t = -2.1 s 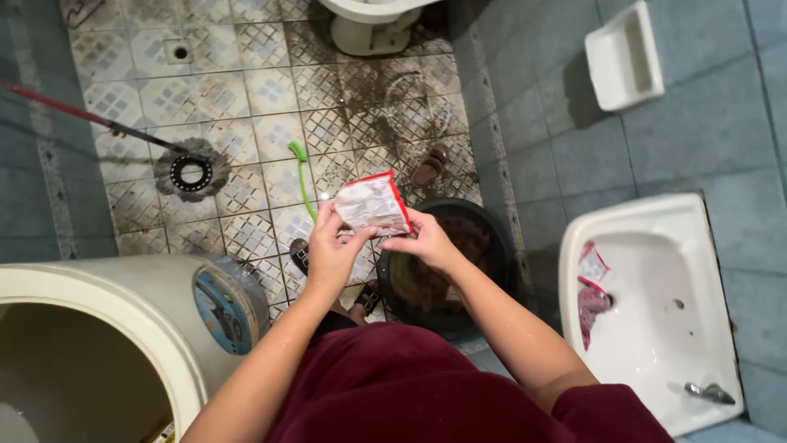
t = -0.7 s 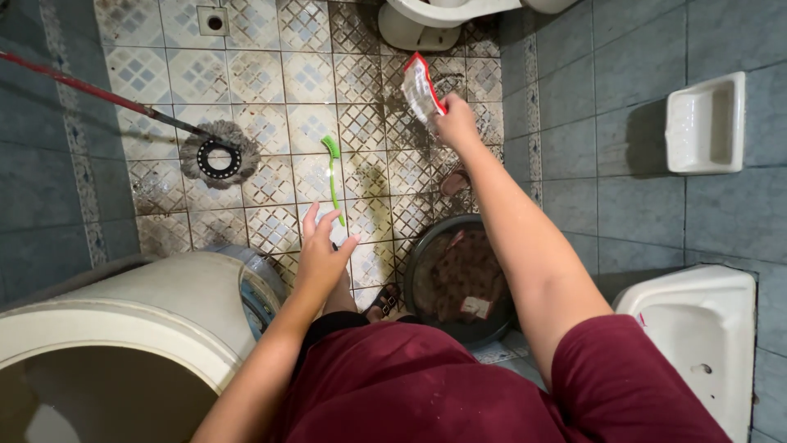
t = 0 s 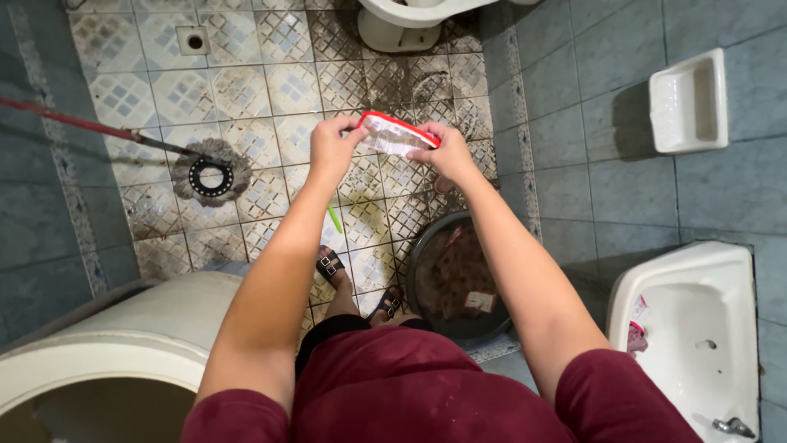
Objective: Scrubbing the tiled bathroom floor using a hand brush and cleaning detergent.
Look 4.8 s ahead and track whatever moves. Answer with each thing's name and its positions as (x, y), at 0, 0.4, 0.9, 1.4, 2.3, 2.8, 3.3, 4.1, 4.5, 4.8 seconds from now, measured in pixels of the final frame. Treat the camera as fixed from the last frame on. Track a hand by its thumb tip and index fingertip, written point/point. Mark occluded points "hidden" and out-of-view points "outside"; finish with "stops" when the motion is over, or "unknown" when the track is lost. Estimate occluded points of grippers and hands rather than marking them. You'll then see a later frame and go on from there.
red and white detergent sachet: (396, 135) (422, 108) (425, 70) (468, 114) (598, 234) (744, 377) (649, 339) hidden hidden hidden
green long-handled scrub brush: (332, 214) (332, 214) (332, 214) (332, 214) (332, 214) (332, 214) (332, 214) (332, 214) (332, 214) (322, 160)
left hand: (367, 131)/(364, 126) (361, 138)/(352, 122) (346, 156)/(339, 141) (369, 158)/(363, 145) (542, 239)/(544, 232) (580, 289)/(582, 261) (361, 209)/(354, 198) (317, 197)/(311, 190) (316, 189)/(311, 180) (320, 186)/(312, 174)
right hand: (408, 156)/(412, 137) (430, 135)/(441, 110) (434, 94)/(444, 79) (460, 141)/(475, 124) (550, 243)/(535, 219) (714, 370)/(733, 364) (521, 238)/(532, 224) (347, 215)/(349, 214) (324, 216)/(331, 208) (340, 202)/(340, 201)

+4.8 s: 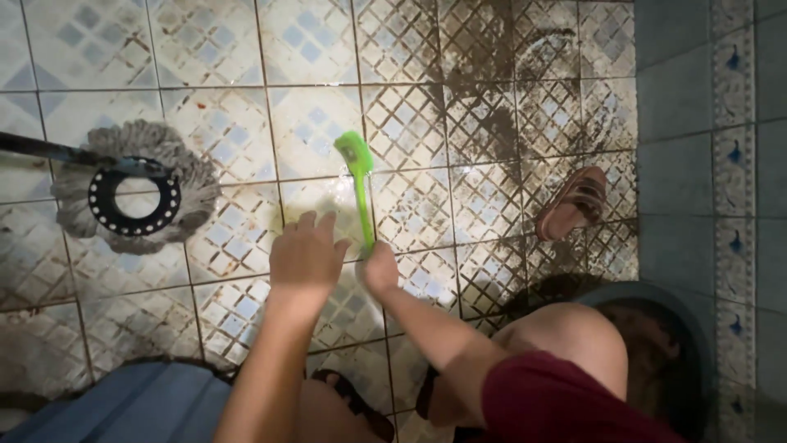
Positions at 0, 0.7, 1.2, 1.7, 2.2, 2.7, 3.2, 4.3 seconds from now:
green long-handled scrub brush: (360, 191) (384, 139) (388, 124) (412, 145) (395, 127) (363, 157) (372, 187) (406, 181)
left hand: (348, 246)/(331, 216) (343, 254)/(327, 224) (358, 246)/(344, 207) (386, 204)/(370, 162) (395, 215)/(385, 176) (381, 220)/(372, 187) (378, 229)/(365, 197) (363, 223)/(350, 187)
right hand: (374, 254)/(375, 253) (410, 194)/(406, 164) (406, 176)/(405, 177) (424, 195)/(427, 192) (412, 174)/(413, 169) (383, 211)/(383, 188) (403, 247)/(404, 227) (438, 233)/(439, 222)

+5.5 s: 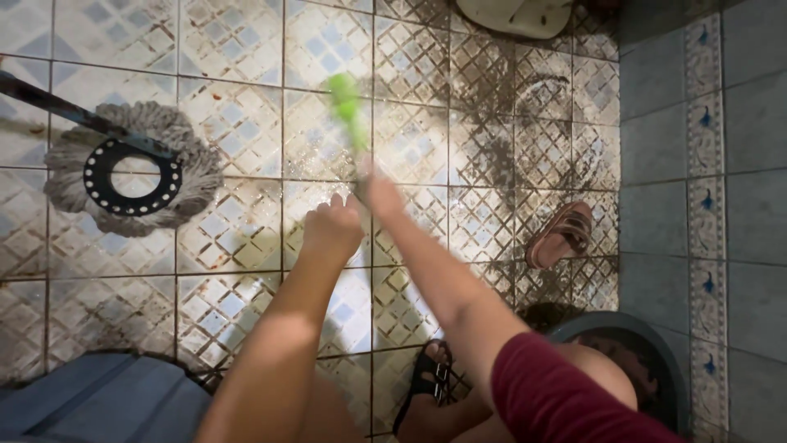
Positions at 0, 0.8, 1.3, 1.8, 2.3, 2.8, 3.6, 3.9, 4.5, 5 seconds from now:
green long-handled scrub brush: (355, 127) (312, 135) (304, 171) (326, 120) (327, 158) (337, 159) (374, 196) (369, 204) (315, 171) (342, 125)
left hand: (357, 228)/(348, 209) (343, 226)/(334, 205) (344, 220)/(340, 204) (337, 228)/(331, 218) (334, 223)/(330, 214) (347, 223)/(342, 209) (342, 228)/(339, 215) (348, 221)/(346, 209) (353, 246)/(343, 207) (347, 255)/(338, 226)
right hand: (362, 181)/(369, 186) (351, 194)/(349, 184) (361, 217)/(356, 209) (359, 183)/(353, 170) (376, 204)/(374, 188) (375, 202)/(381, 201) (417, 234)/(423, 228) (421, 245)/(426, 242) (367, 202)/(374, 196) (366, 175)/(373, 172)

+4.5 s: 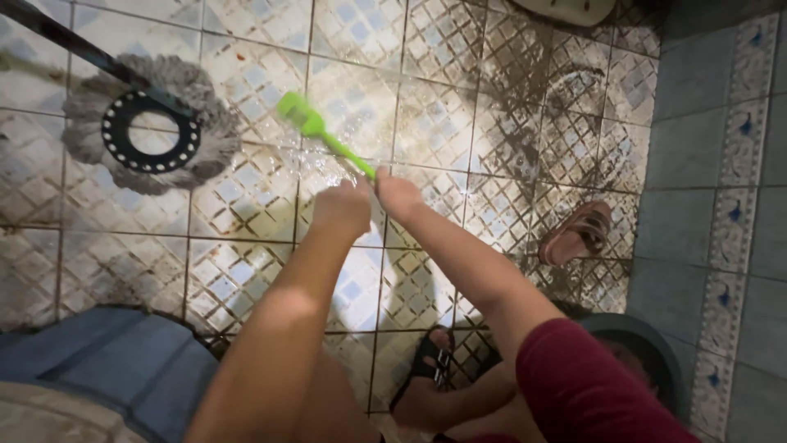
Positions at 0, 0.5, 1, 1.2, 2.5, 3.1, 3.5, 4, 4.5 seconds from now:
green long-handled scrub brush: (332, 143) (364, 97) (343, 222) (365, 169) (473, 125) (430, 175) (468, 194) (405, 126) (434, 99)
left hand: (367, 223)/(360, 182) (360, 232)/(353, 202) (297, 150)/(296, 140) (314, 154)/(307, 131) (401, 186)/(402, 165) (394, 187)/(393, 172) (398, 176)/(384, 160) (392, 206)/(387, 172) (391, 212)/(384, 175)
right hand: (383, 180)/(390, 175) (384, 152)/(392, 149) (404, 246)/(397, 233) (413, 223)/(413, 208) (459, 167)/(465, 170) (456, 222)/(462, 218) (455, 241)/(461, 247) (426, 181)/(426, 186) (451, 144)/(455, 146)

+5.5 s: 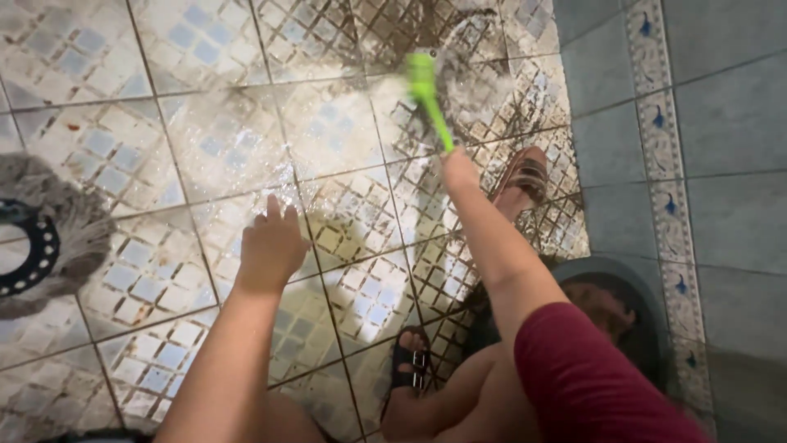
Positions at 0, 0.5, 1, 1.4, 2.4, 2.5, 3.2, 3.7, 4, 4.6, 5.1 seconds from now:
green long-handled scrub brush: (433, 110) (399, 110) (449, 126) (453, 136) (459, 149) (423, 168) (514, 146) (634, 155) (661, 252) (530, 172) (479, 153)
pinkish-brown strappy sandal: (521, 182) (521, 182) (521, 182) (521, 182) (521, 182) (521, 182) (526, 184) (643, 189) (651, 309) (654, 325) (654, 325)
left hand: (311, 243)/(287, 209) (316, 250)/(298, 208) (316, 247)/(296, 204) (316, 250)/(299, 207) (312, 253)/(299, 213) (314, 253)/(300, 214) (304, 254)/(290, 219) (296, 256)/(285, 216) (297, 253)/(287, 215) (282, 263)/(272, 225) (283, 263)/(269, 227)
right hand: (441, 158)/(449, 155) (429, 158)/(434, 154) (456, 173)/(465, 176) (463, 186)/(471, 189) (464, 205)/(469, 206) (458, 217)/(459, 214) (533, 198)/(539, 185) (633, 222)/(648, 215) (662, 325)/(676, 318) (537, 206)/(540, 212) (490, 201)/(501, 198)

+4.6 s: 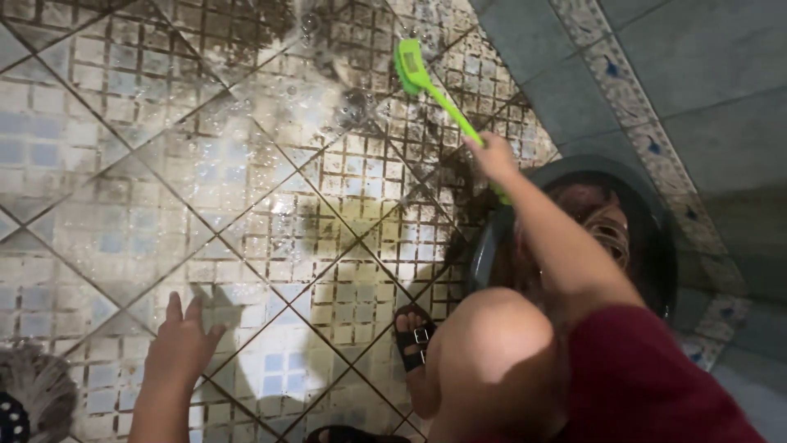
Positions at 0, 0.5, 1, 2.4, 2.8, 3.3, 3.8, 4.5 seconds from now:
green long-handled scrub brush: (445, 103) (385, 107) (385, 64) (416, 114) (313, 120) (359, 85) (387, 139) (414, 125)
left hand: (223, 328)/(197, 296) (223, 330)/(192, 300) (231, 319)/(201, 286) (238, 328)/(212, 297) (242, 323)/(215, 291) (239, 327)/(211, 296) (262, 296)/(240, 271) (286, 294)/(261, 259)
right hand: (467, 137)/(475, 140) (420, 152)/(431, 142) (409, 100)/(419, 107) (430, 157)/(442, 161) (351, 155)/(363, 156) (375, 126)/(385, 135) (404, 179)/(413, 193) (413, 166)/(418, 179)

